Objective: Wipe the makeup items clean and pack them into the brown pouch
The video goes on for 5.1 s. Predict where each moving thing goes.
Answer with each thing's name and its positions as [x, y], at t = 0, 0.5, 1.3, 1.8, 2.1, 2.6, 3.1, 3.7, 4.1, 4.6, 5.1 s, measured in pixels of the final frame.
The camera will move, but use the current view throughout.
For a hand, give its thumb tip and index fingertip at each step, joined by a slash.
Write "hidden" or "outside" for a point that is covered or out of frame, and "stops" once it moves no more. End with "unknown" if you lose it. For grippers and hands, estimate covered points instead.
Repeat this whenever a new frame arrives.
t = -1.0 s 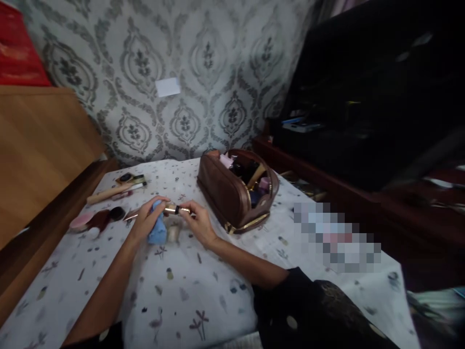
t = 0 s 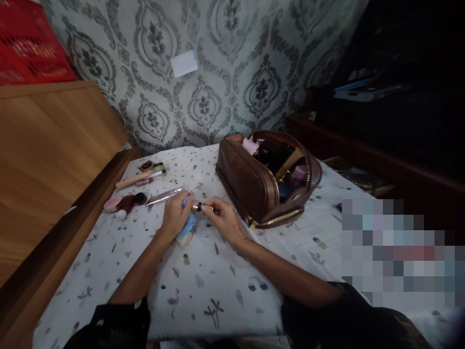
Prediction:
blue wiping cloth: [187, 224] [188, 228] [186, 228] [185, 227] [183, 225] [231, 236] [261, 225] [204, 254] [173, 237] [129, 231] [116, 227]
slim gold and black cosmetic bottle: [200, 207] [199, 208] [194, 209] [192, 210] [193, 206] [280, 211] [306, 223] [222, 241] [183, 219] [180, 212] [180, 212]
left hand: [191, 196]/[190, 206] [192, 198]/[194, 198] [191, 196]/[191, 205] [190, 199]/[190, 209] [185, 192]/[188, 203] [231, 191]/[232, 211] [265, 206]/[262, 223] [217, 227]/[217, 235] [182, 209]/[183, 214] [125, 209]/[118, 206] [113, 208]/[113, 205]
right hand: [200, 207]/[202, 211] [199, 214]/[196, 208] [195, 209]/[197, 203] [200, 201]/[205, 212] [202, 200]/[205, 209] [271, 225]/[263, 220] [294, 239]/[284, 234] unknown

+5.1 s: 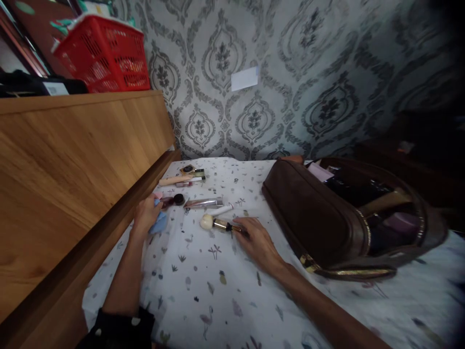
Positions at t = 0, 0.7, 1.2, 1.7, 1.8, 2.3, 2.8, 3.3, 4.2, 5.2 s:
blue wiping cloth: [158, 220] [195, 235] [253, 227] [270, 252] [264, 251] [247, 233] [239, 232] [246, 230] [244, 236] [336, 236]
slim gold and black cosmetic bottle: [227, 226] [221, 224] [217, 222] stops
amber bottle with white cap: [165, 203] [225, 243] [253, 251] [247, 224] [249, 226] [254, 232] [255, 224] [249, 229] [252, 226] outside
left hand: [160, 203]/[159, 200] [215, 216]/[218, 216] [258, 233]/[255, 208] [268, 255]/[280, 246] [264, 248]/[270, 241] [262, 249]/[247, 211] [244, 228]/[245, 220] [255, 244]/[255, 212] [249, 243]/[255, 215] [351, 225]/[355, 210]
right hand: [238, 230]/[232, 223] [240, 225]/[220, 236] [246, 229]/[239, 226] [259, 226]/[251, 229] [257, 225]/[249, 230] [260, 221]/[250, 222] [265, 218]/[253, 218] [266, 218]/[249, 221] [264, 225]/[258, 219] unknown

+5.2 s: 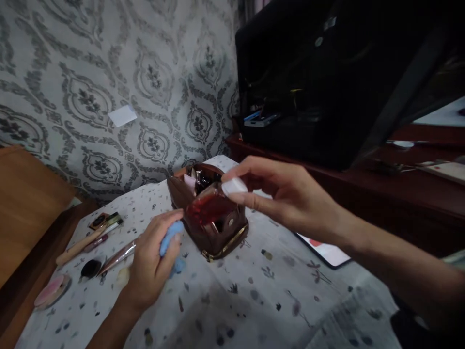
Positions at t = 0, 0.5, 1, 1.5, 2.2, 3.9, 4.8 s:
blue wiping cloth: [172, 244] [187, 243] [189, 243] [190, 242] [192, 241] [172, 263] [124, 305]
amber bottle with white cap: [211, 208] [204, 183] [195, 193] hidden hidden hidden hidden
left hand: [177, 231]/[183, 214] [188, 237]/[202, 221] [186, 238]/[202, 221] [186, 240]/[202, 221] [186, 240]/[203, 220] [172, 263]/[177, 246] [120, 267]/[129, 267]
right hand: [227, 195]/[222, 187] [203, 170]/[201, 171] [199, 192]/[196, 195] [200, 196]/[193, 200] [199, 194]/[194, 198] [190, 229]/[178, 224] [153, 278]/[157, 262]

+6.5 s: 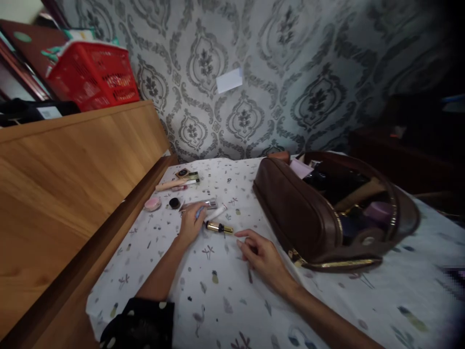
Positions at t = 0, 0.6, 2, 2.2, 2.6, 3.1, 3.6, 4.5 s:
blue wiping cloth: [198, 217] [189, 220] [174, 188] [178, 186] [187, 180] [204, 193] [228, 213] [209, 195]
square gold compact with round black top: [182, 174] [182, 174] [182, 174] [186, 170] [196, 162] [220, 181] [226, 182] [224, 185]
left hand: [205, 208]/[210, 206] [185, 196]/[189, 195] [187, 177]/[183, 173] unknown

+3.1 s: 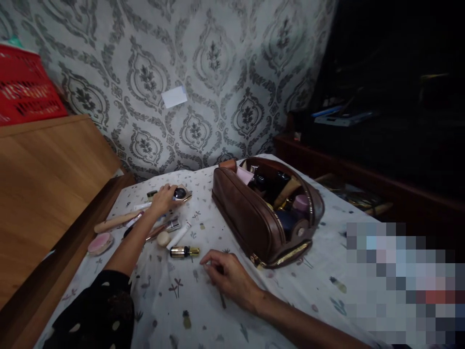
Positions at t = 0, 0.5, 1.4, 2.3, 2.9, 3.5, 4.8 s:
blue wiping cloth: [164, 214] [191, 231] [171, 213] [194, 217] [196, 230] [171, 268] [189, 273]
square gold compact with round black top: [180, 196] [185, 198] [185, 199] [204, 221] [210, 229] [205, 246] [199, 263]
left hand: [181, 200]/[177, 189] [194, 232]/[199, 228] [185, 193]/[177, 198] [201, 218]/[197, 212] [203, 230]/[206, 221] [180, 259]/[178, 251] [186, 251]/[193, 248]
right hand: [207, 267]/[200, 268] [208, 271]/[198, 268] [205, 269]/[196, 265] [206, 267]/[199, 268] [217, 248]/[218, 220] [218, 256]/[203, 244] [208, 263]/[207, 263]

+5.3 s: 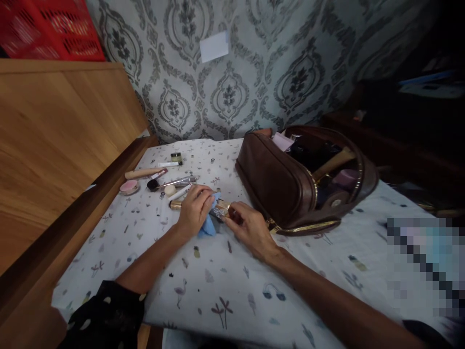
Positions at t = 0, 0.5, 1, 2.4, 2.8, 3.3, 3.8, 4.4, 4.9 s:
blue wiping cloth: [209, 219] [206, 217] [208, 224] [209, 228] [205, 219] [204, 224] [205, 223] [199, 220] [199, 224]
square gold compact with round black top: [222, 209] [219, 208] [224, 209] [228, 211] [222, 204] [224, 212] [228, 210] [218, 222] [218, 222]
left hand: [212, 196]/[217, 197] [203, 189]/[200, 204] [206, 195]/[209, 204] [210, 201]/[214, 205] [204, 193]/[206, 204] [206, 194]/[208, 203] [205, 193]/[203, 203] [207, 219]/[212, 212] [202, 221]/[202, 225]
right hand: [224, 216]/[227, 219] [224, 217]/[227, 217] [225, 213]/[225, 206] [227, 212]/[230, 207] [228, 210]/[234, 205] [223, 219]/[230, 222] [223, 214]/[221, 202] [217, 238]/[215, 203] [216, 234]/[216, 202]

